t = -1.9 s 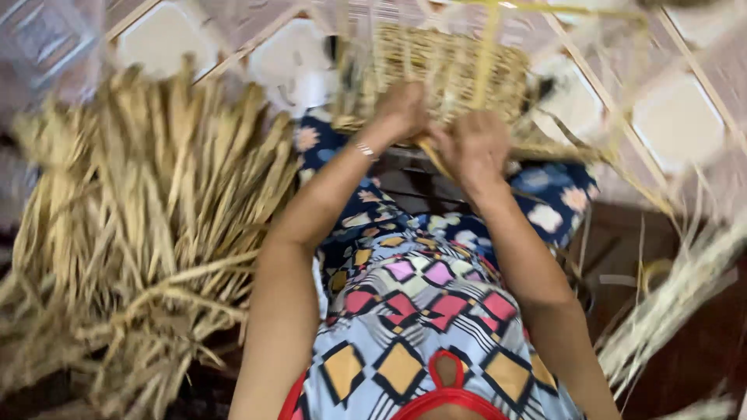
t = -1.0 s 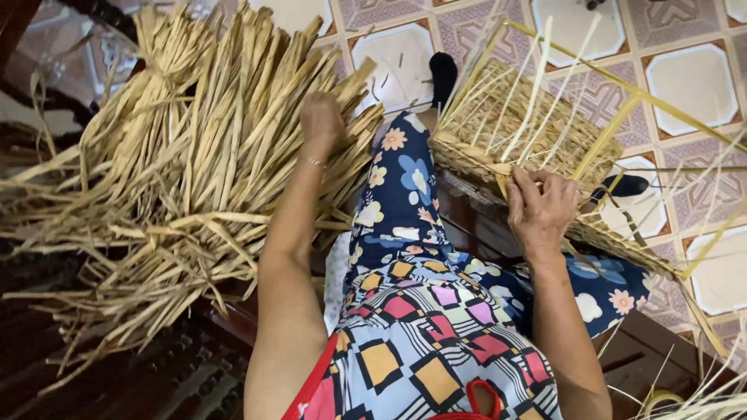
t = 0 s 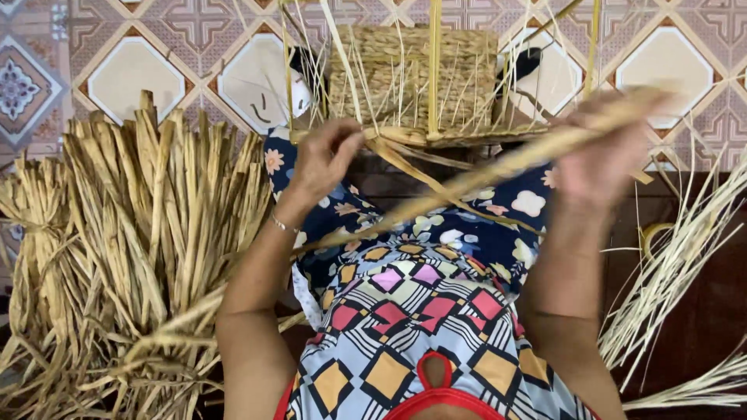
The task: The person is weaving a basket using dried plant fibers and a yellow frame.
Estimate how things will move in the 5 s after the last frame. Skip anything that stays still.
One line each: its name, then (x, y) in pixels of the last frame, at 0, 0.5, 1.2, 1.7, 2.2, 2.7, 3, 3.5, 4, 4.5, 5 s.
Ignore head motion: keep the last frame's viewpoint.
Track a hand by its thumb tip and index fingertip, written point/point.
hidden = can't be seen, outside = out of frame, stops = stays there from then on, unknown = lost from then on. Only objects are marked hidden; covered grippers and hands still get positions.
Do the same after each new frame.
black scissors: hidden (575, 257) (575, 257) (572, 285) (665, 293) (513, 213) (477, 175) (464, 180) (588, 183) (579, 237) (578, 236)
long dried fiber strand: (455, 189) (484, 235) (512, 196) (486, 190) (498, 190) (478, 187) (460, 173) (449, 171) (467, 173) (445, 184) (484, 184)
dried fiber strand: (438, 187) (456, 201) (440, 199) stops
left hand: (360, 139)/(363, 129) (399, 135)/(393, 132) (437, 117)/(441, 118) (442, 132)/(444, 125) (444, 122)/(450, 121) (441, 133)/(447, 134) (436, 142)/(443, 144) (436, 141)/(442, 144) (407, 123)/(406, 119) (390, 116)/(385, 99) (424, 180)/(416, 175)
right hand: (657, 98)/(633, 110) (710, 165)/(713, 154) (592, 246)/(591, 246) (560, 303)/(590, 294) (633, 281)/(663, 285) (490, 234)/(517, 177) (463, 217)/(496, 152) (452, 209)/(476, 173) (600, 188)/(583, 181) (567, 237)/(594, 237) (564, 190)/(561, 182)

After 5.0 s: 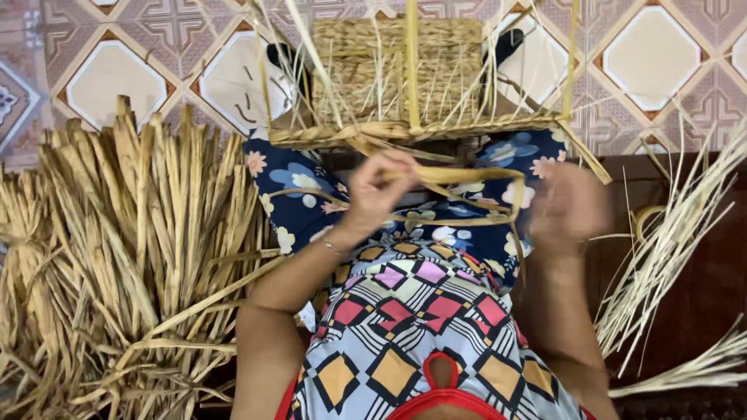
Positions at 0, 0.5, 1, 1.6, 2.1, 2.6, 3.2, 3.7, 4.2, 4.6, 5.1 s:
long dried fiber strand: (473, 175) (678, 60) (529, 160) (516, 142) (522, 160) (531, 177) (461, 190) (459, 183) (424, 170) (414, 156) (578, 141)
dried fiber strand: (449, 195) (437, 194) (397, 170) (381, 168) (385, 163) (403, 137) (389, 125) (408, 125) (515, 153) (526, 185) (523, 183)
left hand: (411, 174)/(403, 169) (354, 139)/(345, 116) (356, 144)/(355, 146) (365, 147)/(355, 146) (365, 124)/(352, 71) (366, 131)/(379, 118) (395, 148)/(380, 134) (380, 132)/(380, 125) (388, 124)/(381, 114) (392, 120)/(384, 81) (403, 157)/(416, 132)
right hand: (554, 178)/(551, 171) (548, 145)/(552, 137) (390, 132)/(402, 132) (369, 134)/(388, 133) (386, 182)/(405, 148) (423, 140)/(429, 132) (410, 111)/(425, 115) (428, 122)/(436, 125) (404, 130)/(427, 128) (418, 159)/(438, 145) (457, 149)/(484, 136)

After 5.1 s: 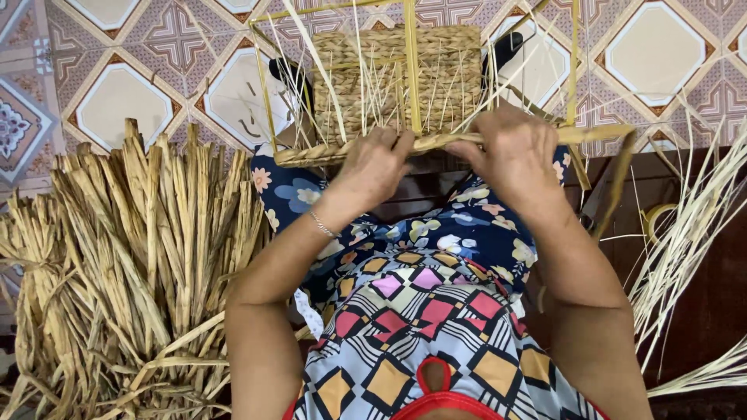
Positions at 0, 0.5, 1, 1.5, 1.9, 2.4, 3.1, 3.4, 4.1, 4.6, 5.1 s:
woven basket with yellow frame: (409, 84) (403, 88) (403, 91) (406, 89) (410, 86) (400, 90) (400, 90) (400, 90) (392, 82) (397, 89) (399, 87)
long dried fiber strand: (572, 135) (435, 39) (400, 67) (419, 50) (414, 48) (442, 57) (442, 100) (511, 124) (583, 208) (588, 189) (542, 150)
dried fiber strand: (506, 180) (496, 178) (481, 175) (481, 175) (481, 175) (481, 175) (481, 175) (481, 175) (500, 188) (520, 186) (571, 207)
left hand: (400, 160)/(410, 135) (392, 124)/(378, 99) (420, 171)/(401, 152) (402, 153)/(402, 147) (405, 157)/(412, 136) (404, 71)/(391, 51) (344, 36)/(366, 42) (388, 57)/(396, 77) (393, 160)/(388, 130) (394, 159)/(395, 140) (426, 126)/(426, 127)
right hand: (452, 149)/(478, 135) (427, 114)/(422, 96) (413, 89)/(401, 71) (438, 105)/(436, 100) (430, 103)/(431, 96) (486, 101)/(471, 111) (487, 177)/(472, 182) (550, 176)/(534, 171) (678, 239)/(659, 224) (681, 198)/(658, 197) (443, 188)/(458, 156)

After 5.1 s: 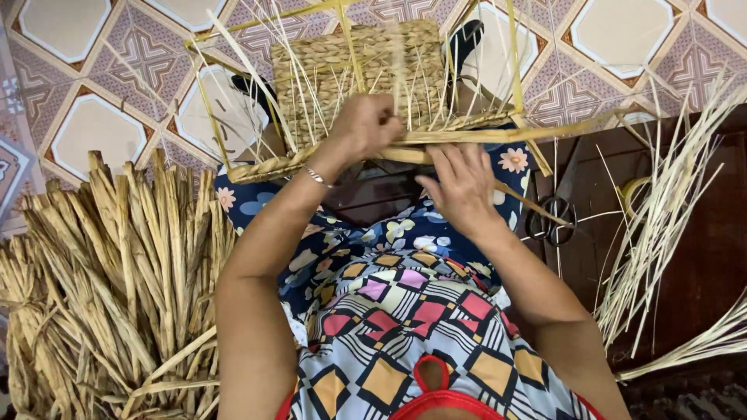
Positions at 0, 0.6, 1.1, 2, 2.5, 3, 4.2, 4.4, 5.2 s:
long dried fiber strand: (514, 135) (520, 134) (470, 176) (431, 165) (420, 160) (537, 148) (442, 134) (530, 140) (459, 157)
dried fiber strand: (508, 190) (519, 162) (427, 129) (517, 110) (435, 137) (550, 147) (455, 151) (451, 147) (468, 164)
left hand: (397, 122)/(398, 123) (391, 167)/(405, 128) (419, 151)/(404, 138) (398, 150)/(397, 141) (404, 123)/(392, 81) (401, 157)/(422, 123) (412, 148)/(412, 133) (411, 149)/(405, 145) (393, 114)/(389, 79)
right hand: (419, 182)/(429, 149) (422, 141)/(413, 120) (434, 126)/(439, 132) (407, 129)/(432, 120) (425, 151)/(444, 133) (452, 141)/(453, 130) (449, 141)/(456, 134) (427, 132)/(463, 128) (482, 174)/(499, 191)

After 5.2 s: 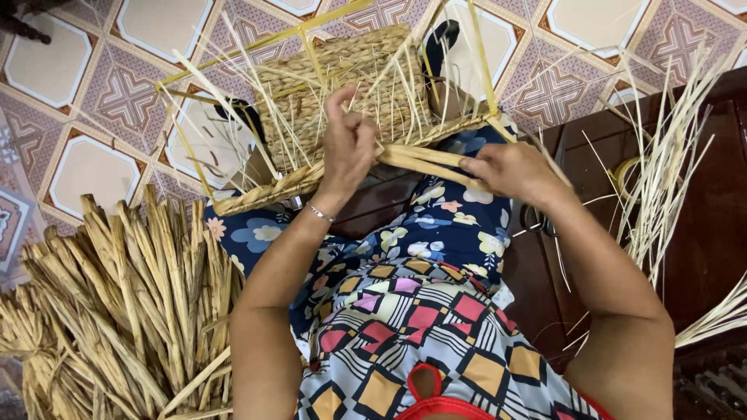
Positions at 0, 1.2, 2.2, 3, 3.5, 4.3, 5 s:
long dried fiber strand: (438, 156) (529, 156) (475, 175) (434, 186) (456, 185) (566, 155) (439, 143)
dried fiber strand: (432, 170) (529, 169) (433, 135) (422, 169) (450, 160) (461, 163) (470, 166)
left hand: (367, 122)/(356, 88) (407, 125)/(398, 130) (410, 151)/(409, 134) (399, 159)/(387, 136) (398, 149)/(410, 140) (408, 163)/(420, 132) (420, 157)/(419, 136)
right hand: (464, 170)/(484, 185) (442, 146)/(433, 142) (434, 143)/(442, 143) (440, 173)/(444, 176) (478, 173)/(498, 163) (438, 168)/(431, 152) (447, 138)/(452, 152)

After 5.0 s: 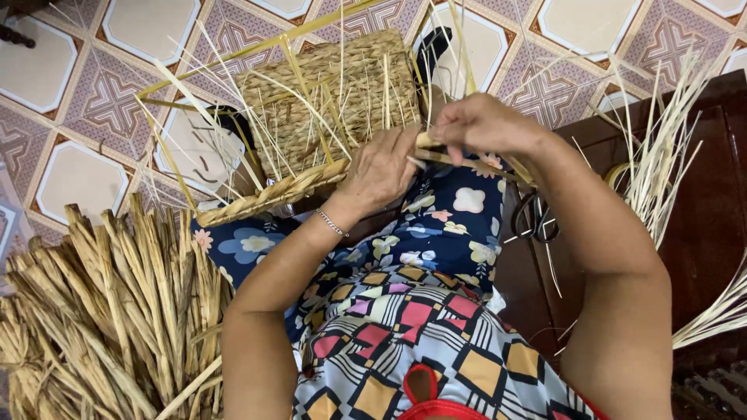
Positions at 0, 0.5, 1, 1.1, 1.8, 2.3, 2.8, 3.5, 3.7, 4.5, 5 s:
woven basket with yellow frame: (327, 111) (327, 109) (339, 108) (337, 109) (345, 113) (342, 114) (311, 126) (296, 135) (302, 130) (313, 106) (338, 110)
long dried fiber strand: (430, 140) (555, 154) (441, 150) (451, 149) (435, 144) (483, 205) (421, 159) hidden hidden (454, 159) (485, 177)
dried fiber strand: (461, 162) (423, 153) (442, 170) (434, 169) (443, 151) (450, 137) hidden hidden hidden hidden (479, 123)
dried fiber stalk: hidden hidden hidden hidden hidden hidden hidden hidden (182, 224) (272, 232) (598, 167)
left hand: (411, 154)/(410, 133) (405, 150)/(399, 141) (410, 131)/(398, 110) (411, 136)/(396, 109) (426, 172)/(438, 143) (425, 157)/(421, 145) (411, 136)/(406, 124) (262, 181)/(243, 166) (181, 248)/(177, 237) (378, 181)/(370, 166) (428, 129)/(425, 110)
right hand: (437, 135)/(442, 148) (408, 139)/(436, 108) (452, 161)/(464, 163) (453, 165)/(472, 146) (449, 144)/(451, 131) (434, 145)/(462, 128) (428, 148)/(448, 144) (449, 138)/(446, 137) (460, 134)/(458, 133) (393, 158)/(386, 145) (695, 74)/(690, 74)

